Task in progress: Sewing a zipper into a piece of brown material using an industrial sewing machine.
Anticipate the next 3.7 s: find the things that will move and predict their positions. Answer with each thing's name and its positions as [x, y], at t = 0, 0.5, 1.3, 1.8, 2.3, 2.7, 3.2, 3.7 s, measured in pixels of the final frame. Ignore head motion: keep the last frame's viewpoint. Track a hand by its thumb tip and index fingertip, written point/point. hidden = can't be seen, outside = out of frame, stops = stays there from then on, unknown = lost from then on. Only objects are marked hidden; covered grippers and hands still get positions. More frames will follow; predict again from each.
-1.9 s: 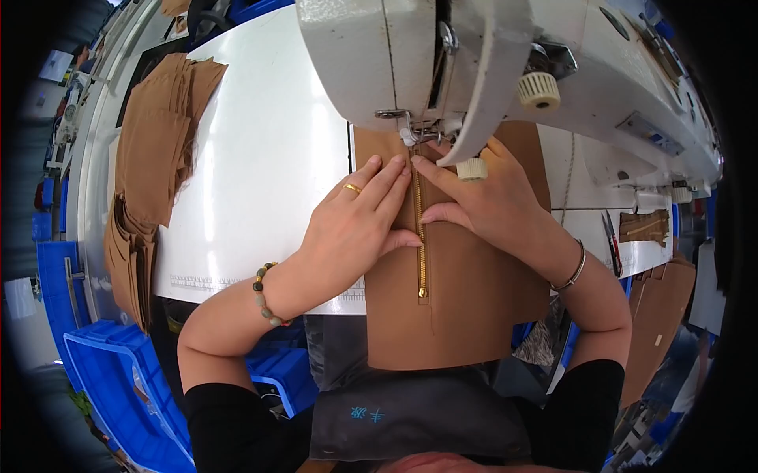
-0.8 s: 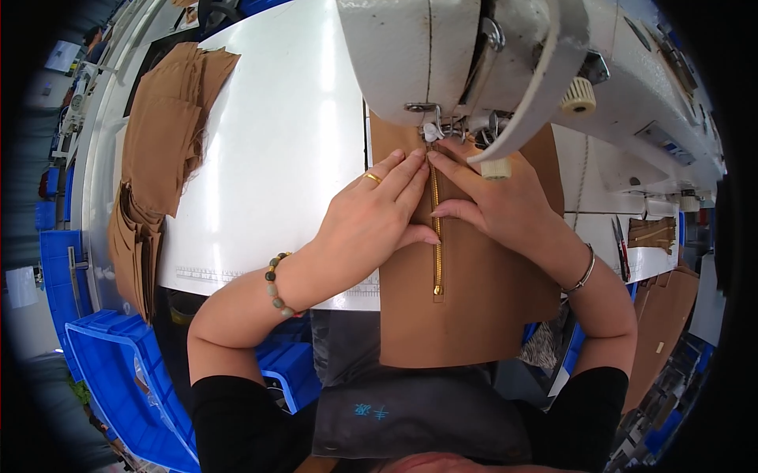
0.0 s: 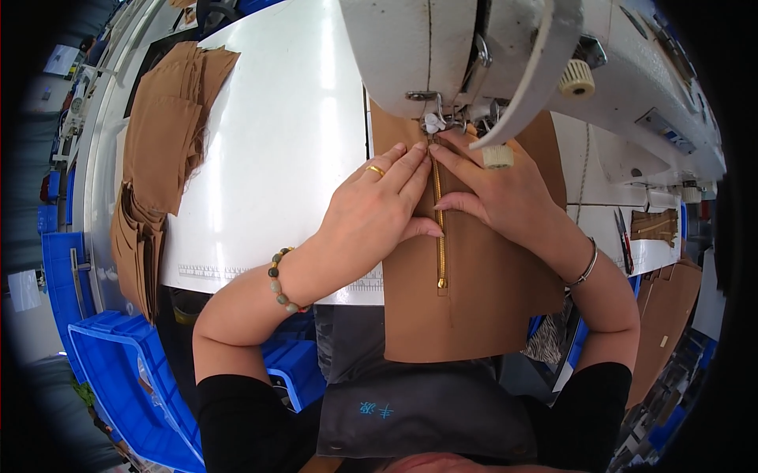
brown panel with gold zipper: [468, 234] [468, 230] [469, 214] [467, 198] [471, 189] stops
left hand: [434, 232]/[422, 158] [430, 226]/[425, 153] [429, 238]/[428, 169] [431, 220]/[426, 155] [422, 196]/[425, 150] [371, 245]/[371, 232] [420, 276]/[429, 263] [420, 276]/[430, 264]
right hand: [446, 207]/[436, 147] [443, 206]/[436, 147] [448, 235]/[448, 161] [450, 217]/[451, 145] [435, 326]/[424, 278] [476, 290]/[453, 257] [481, 289]/[455, 254] [480, 296]/[454, 254]

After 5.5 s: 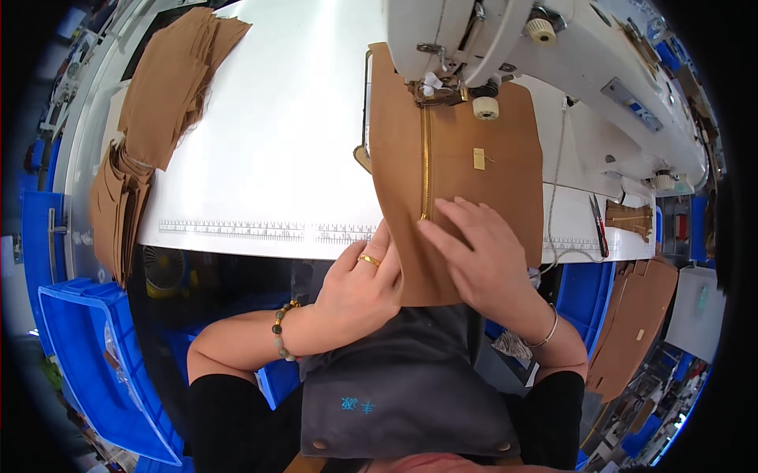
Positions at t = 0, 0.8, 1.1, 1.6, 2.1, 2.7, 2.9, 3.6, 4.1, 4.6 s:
brown panel with gold zipper: [456, 160] [453, 159] [454, 159] [454, 148] [454, 128] [453, 126] [454, 124] [448, 114] [452, 125] [462, 111]
left hand: [389, 274]/[397, 253] [404, 237]/[414, 176] [406, 242]/[411, 162] [407, 228]/[414, 151] [412, 187]/[411, 112] [406, 213]/[414, 162] [407, 212]/[414, 159] [412, 164]/[407, 116] [382, 162]/[389, 115] [384, 166]/[382, 111]
right hand: [456, 252]/[433, 223] [432, 244]/[433, 194] [429, 245]/[426, 170] [432, 230]/[431, 158] [430, 186]/[431, 123] [430, 196]/[428, 155] [429, 199]/[433, 152] [426, 160]/[427, 115] [403, 163]/[407, 124] [394, 154]/[395, 119]

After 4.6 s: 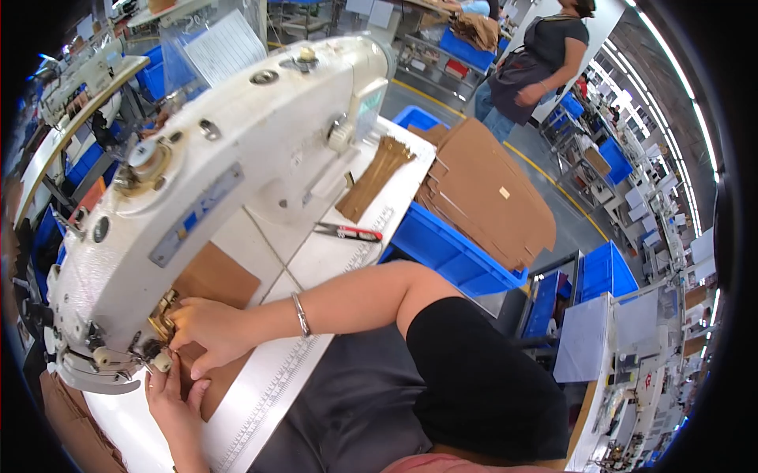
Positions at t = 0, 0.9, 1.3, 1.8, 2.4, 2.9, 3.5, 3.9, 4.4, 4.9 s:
brown panel with gold zipper: [199, 296] [194, 314] [193, 313] [194, 313] [191, 316] [190, 316] [189, 325] [194, 333] [193, 339] [194, 341]
left hand: [210, 385]/[171, 357] [220, 372]/[184, 347] [222, 370]/[187, 346] [223, 370]/[187, 346] [226, 368]/[186, 342] [226, 366]/[188, 344] [219, 377]/[186, 352] [226, 383]/[186, 355] [220, 378]/[182, 352] [215, 375]/[180, 351]
right hand: [202, 377]/[179, 355] [212, 362]/[184, 347] [215, 358]/[188, 344] [221, 358]/[197, 343] [222, 358]/[198, 339] [224, 357]/[194, 338] [217, 365]/[196, 347] [221, 373]/[196, 352] [215, 369]/[190, 347] [213, 365]/[201, 339]

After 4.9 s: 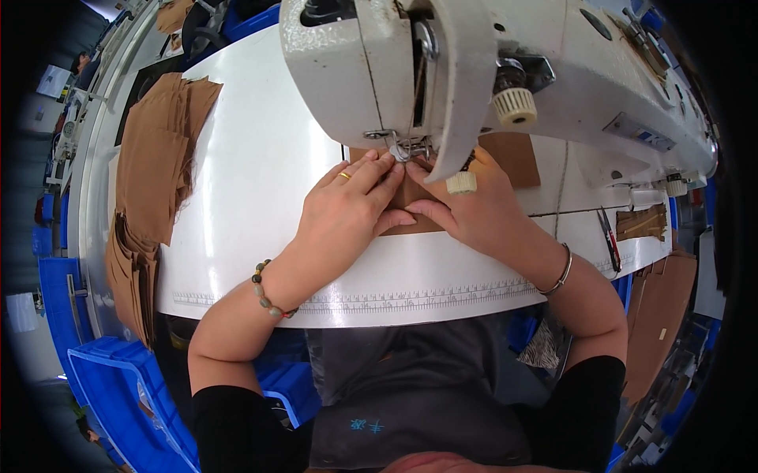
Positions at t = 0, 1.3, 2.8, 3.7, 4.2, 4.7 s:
brown panel with gold zipper: [420, 177] [429, 183] [464, 211] [469, 205] [476, 188] [476, 193]
right hand: [414, 212]/[427, 183] [445, 183]/[444, 159] [425, 220]/[436, 203] [420, 209]/[424, 175] [466, 136]/[471, 122] [477, 146]/[485, 142]

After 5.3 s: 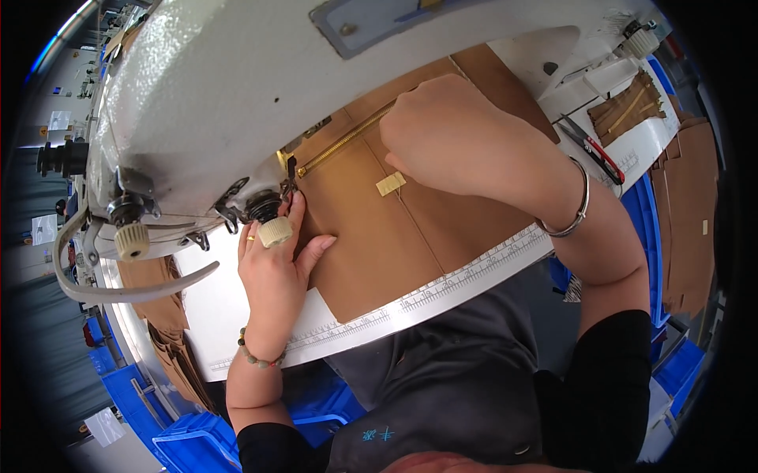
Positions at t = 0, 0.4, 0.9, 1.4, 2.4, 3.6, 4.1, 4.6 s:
brown panel with gold zipper: [379, 171] [390, 148] [395, 148] [391, 147] [422, 281] [412, 275] [415, 269] [411, 288]
red and black thread snips: [592, 150] [592, 150] [592, 150] [592, 150] [566, 119] [350, 204] [530, 122] [586, 142]
left hand: [325, 240]/[297, 195] [325, 223]/[303, 189] [317, 210]/[303, 175] [330, 220]/[314, 184] [377, 343]/[353, 309] [383, 334]/[359, 312] [377, 330]/[354, 308] [358, 335]/[340, 320]
right hand: [394, 158]/[423, 145] [302, 324]/[246, 248] [200, 305]/[190, 205] [249, 320]/[228, 307] [571, 147]/[569, 125] [376, 204]/[365, 195] [538, 138]/[537, 116] [374, 251]/[409, 215]

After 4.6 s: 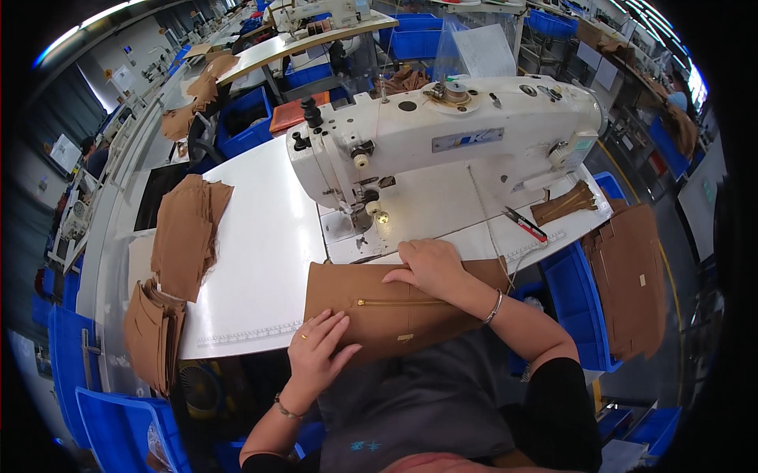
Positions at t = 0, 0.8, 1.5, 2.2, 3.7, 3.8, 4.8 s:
brown panel with gold zipper: [403, 310] [386, 284] [389, 300] [645, 271] [643, 282] stops
loose brown zipper: hidden hidden hidden hidden [565, 208] [566, 208] [413, 285]
right hand: [383, 281]/[411, 262] [398, 269]/[427, 259] [397, 285]/[428, 275] [688, 248]/[698, 246] [589, 205]/[585, 200] [589, 204]/[586, 200] [410, 265]/[402, 258]

